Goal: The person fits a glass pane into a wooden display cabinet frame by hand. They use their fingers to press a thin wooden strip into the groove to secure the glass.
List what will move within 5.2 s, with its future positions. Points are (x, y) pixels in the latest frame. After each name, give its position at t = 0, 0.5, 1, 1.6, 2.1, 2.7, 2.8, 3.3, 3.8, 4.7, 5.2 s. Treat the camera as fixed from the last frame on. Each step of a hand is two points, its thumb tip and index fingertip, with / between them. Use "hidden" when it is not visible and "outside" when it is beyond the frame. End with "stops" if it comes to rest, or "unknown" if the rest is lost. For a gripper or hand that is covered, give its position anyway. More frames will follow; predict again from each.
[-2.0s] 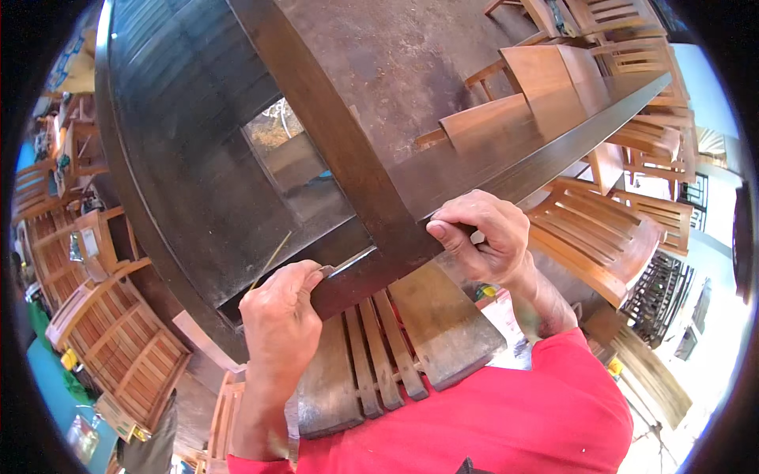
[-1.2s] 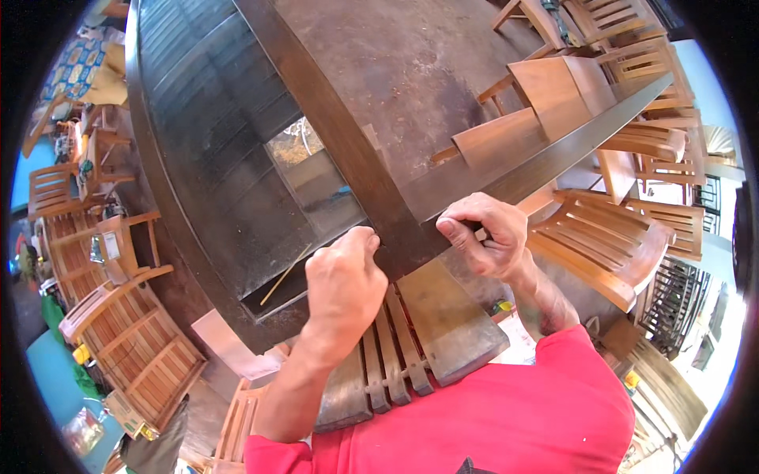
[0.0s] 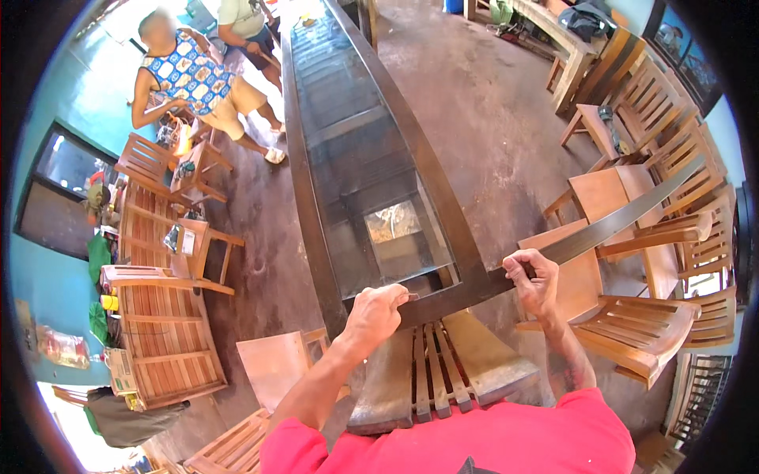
small thin metal blade: (413, 296) (386, 299) (395, 298) (396, 301) (263, 297) (247, 311) (241, 307) (247, 299) (277, 264) hidden hidden
left hand: (404, 297)/(406, 294) (373, 304)/(380, 299) (382, 306)/(388, 300) (379, 306)/(386, 301) (258, 302)/(262, 296) (242, 314)/(245, 310) (237, 312)/(240, 308) (240, 303)/(243, 298) (269, 265)/(275, 262) (292, 257)/(296, 258) (288, 252)/(293, 250)
right hand: (510, 261)/(510, 260) (510, 253)/(511, 255) (577, 307)/(575, 307) (468, 455)/(478, 454) (418, 322)/(443, 284) (367, 280)/(398, 235) (379, 315)/(405, 275) (357, 349)/(366, 328) (346, 353)/(361, 338) (352, 332)/(367, 329) (346, 332)/(358, 336)

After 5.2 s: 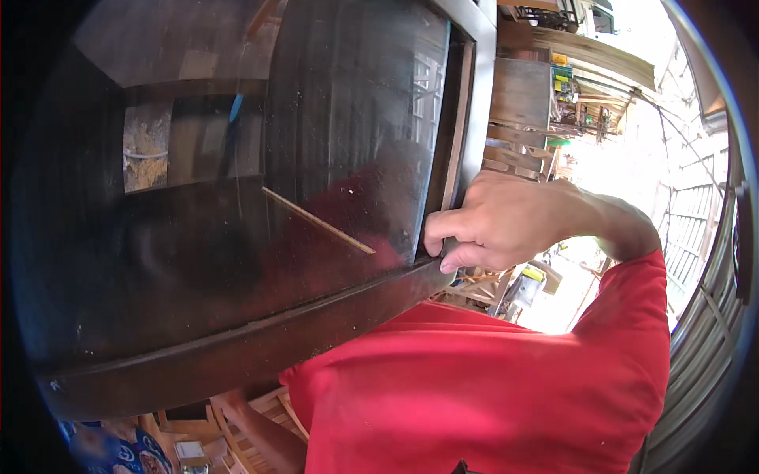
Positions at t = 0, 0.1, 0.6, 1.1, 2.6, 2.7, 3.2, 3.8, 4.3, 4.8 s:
small thin metal blade: hidden hidden hidden (397, 427) hidden hidden (401, 231) hidden hidden hidden
left hand: (201, 347)/(193, 338) (204, 352)/(197, 343) (249, 379)/(246, 373) (365, 429)/(336, 382) (408, 247)/(404, 205) (411, 243)/(409, 207) (409, 251)/(393, 226) (414, 229)/(407, 224) (406, 231)/(398, 211) (397, 235)/(394, 217)
right hand: (453, 269)/(450, 249) (462, 265)/(465, 244) (466, 183)/(473, 173) (482, 180)/(485, 166) (487, 147)/(488, 137) (486, 146)/(488, 138) (490, 144)/(489, 137) (483, 140)/(483, 133) (480, 136)/(479, 129) (482, 131)/(482, 128)

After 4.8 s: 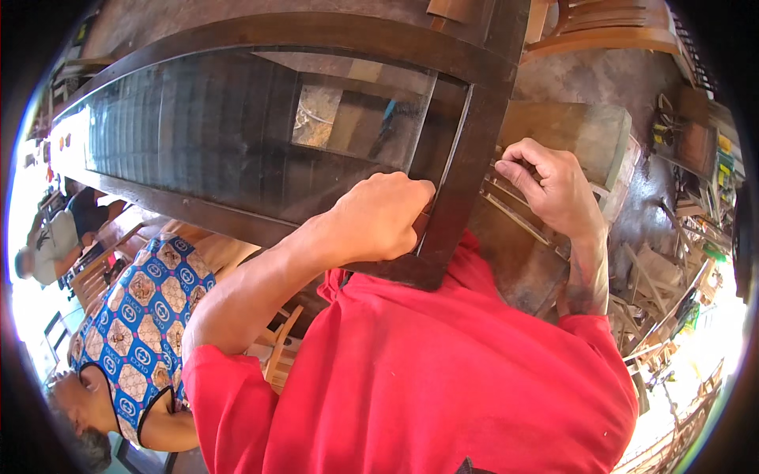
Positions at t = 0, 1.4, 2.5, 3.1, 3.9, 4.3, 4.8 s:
left hand: (404, 226)/(411, 214) (420, 236)/(417, 225) (417, 231)/(417, 219) (420, 215)/(430, 201) (424, 213)/(433, 203) stops
right hand: (504, 166)/(512, 165) (512, 157)/(523, 158) (512, 161)/(518, 161) (515, 150)/(524, 153) (522, 136)/(530, 146) stops

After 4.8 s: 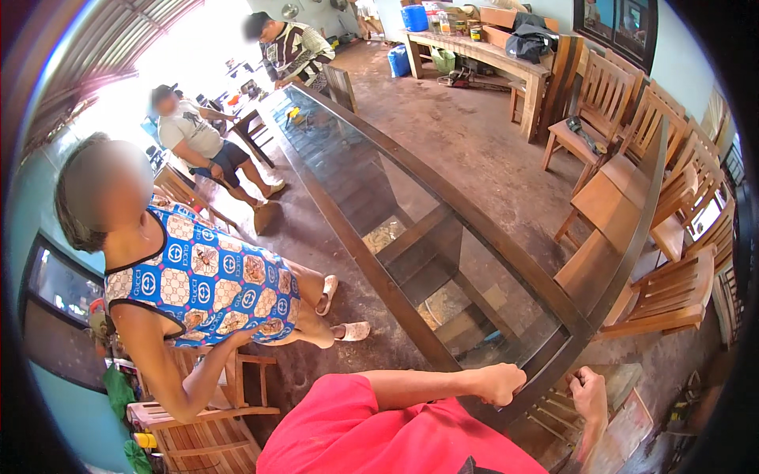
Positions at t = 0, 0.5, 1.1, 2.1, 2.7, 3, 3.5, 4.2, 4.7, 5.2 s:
right hand: (573, 376)/(573, 383) (573, 377)/(573, 383) (580, 362)/(585, 366) (578, 347)/(581, 350) (580, 344)/(584, 347) (581, 343)/(586, 344) (583, 341)/(588, 345) (584, 342)/(588, 347) (587, 288)/(604, 276) (592, 285)/(596, 277)

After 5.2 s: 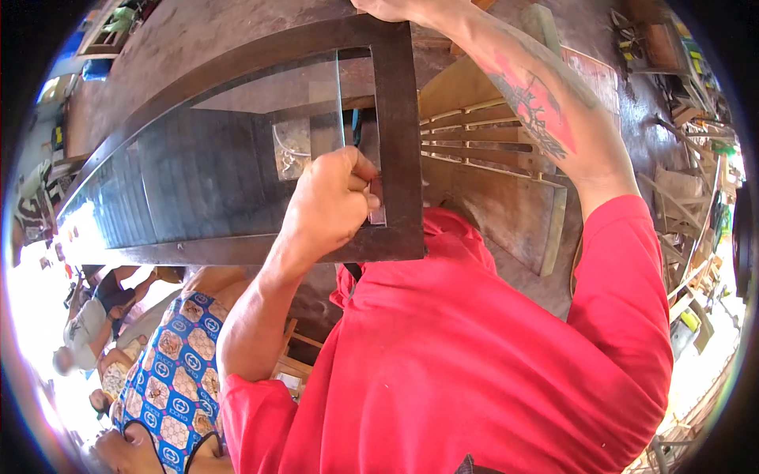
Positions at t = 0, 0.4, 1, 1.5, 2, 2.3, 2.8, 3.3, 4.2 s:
small thin metal blade: (371, 185) (371, 198) (377, 200) (377, 198) (377, 196) (379, 196) (381, 203) stops
left hand: (371, 202)/(365, 184) (368, 211)/(362, 195) (369, 211)/(369, 198) (372, 200)/(373, 186) (369, 206)/(370, 194) (374, 209)/(373, 194) (376, 214)/(375, 195) (373, 217)/(372, 202) (378, 210)/(379, 199)
right hand: outside outside/(372, 2) outside stops

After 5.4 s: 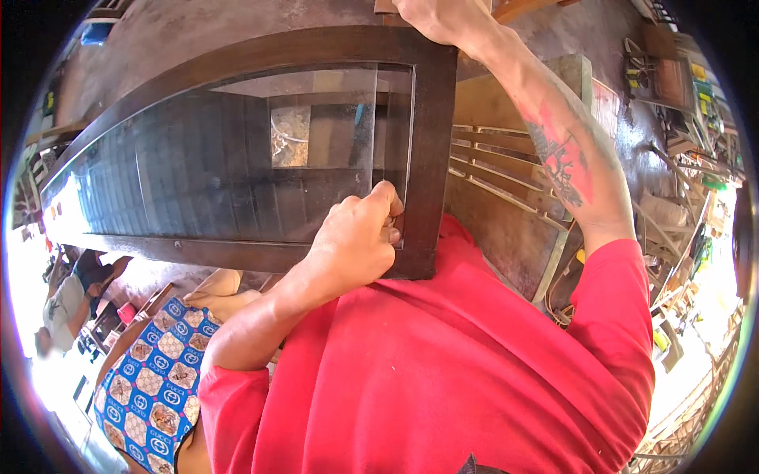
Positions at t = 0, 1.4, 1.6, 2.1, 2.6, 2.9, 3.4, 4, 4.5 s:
small thin metal blade: (391, 223) (393, 220) (389, 219) (394, 219) (390, 215) (391, 220) (389, 223) (358, 195) (335, 175)
left hand: (388, 231)/(389, 214) (386, 225)/(389, 213) (384, 225)/(385, 212) (398, 228)/(395, 215) (387, 221)/(389, 206) (386, 226)/(388, 210) (385, 230)/(389, 214) (371, 213)/(376, 200) (336, 182)/(338, 172)

